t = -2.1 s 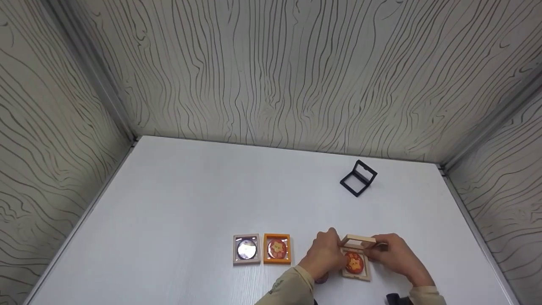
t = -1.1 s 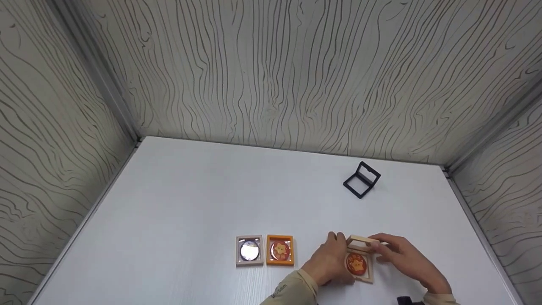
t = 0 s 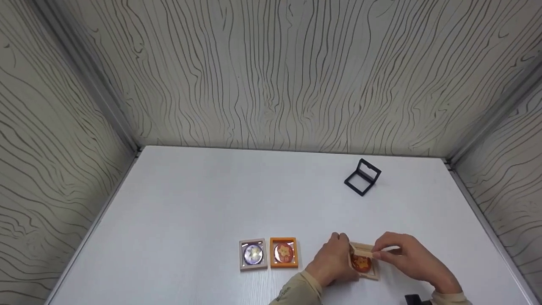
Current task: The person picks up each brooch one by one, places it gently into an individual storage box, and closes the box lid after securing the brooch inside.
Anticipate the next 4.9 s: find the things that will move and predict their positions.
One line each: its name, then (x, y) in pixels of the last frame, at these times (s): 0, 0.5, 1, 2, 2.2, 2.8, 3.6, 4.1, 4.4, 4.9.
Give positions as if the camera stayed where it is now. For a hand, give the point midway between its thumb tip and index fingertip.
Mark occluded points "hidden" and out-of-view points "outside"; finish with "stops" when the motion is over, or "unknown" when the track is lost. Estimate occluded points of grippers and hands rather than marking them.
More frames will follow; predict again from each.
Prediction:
right hand: (380, 260) (377, 271) (379, 278) (382, 278) (382, 278) (380, 278) (381, 279) (380, 278) (379, 278) (378, 269)

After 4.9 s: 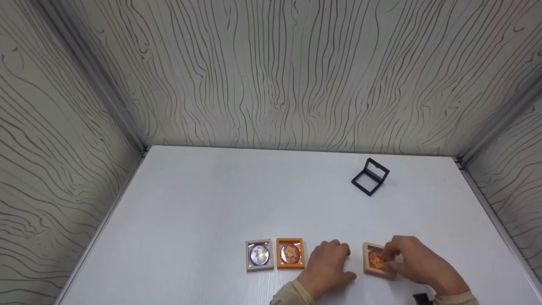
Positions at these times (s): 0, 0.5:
left hand: (360, 275) (343, 279)
right hand: (387, 271) (381, 236)

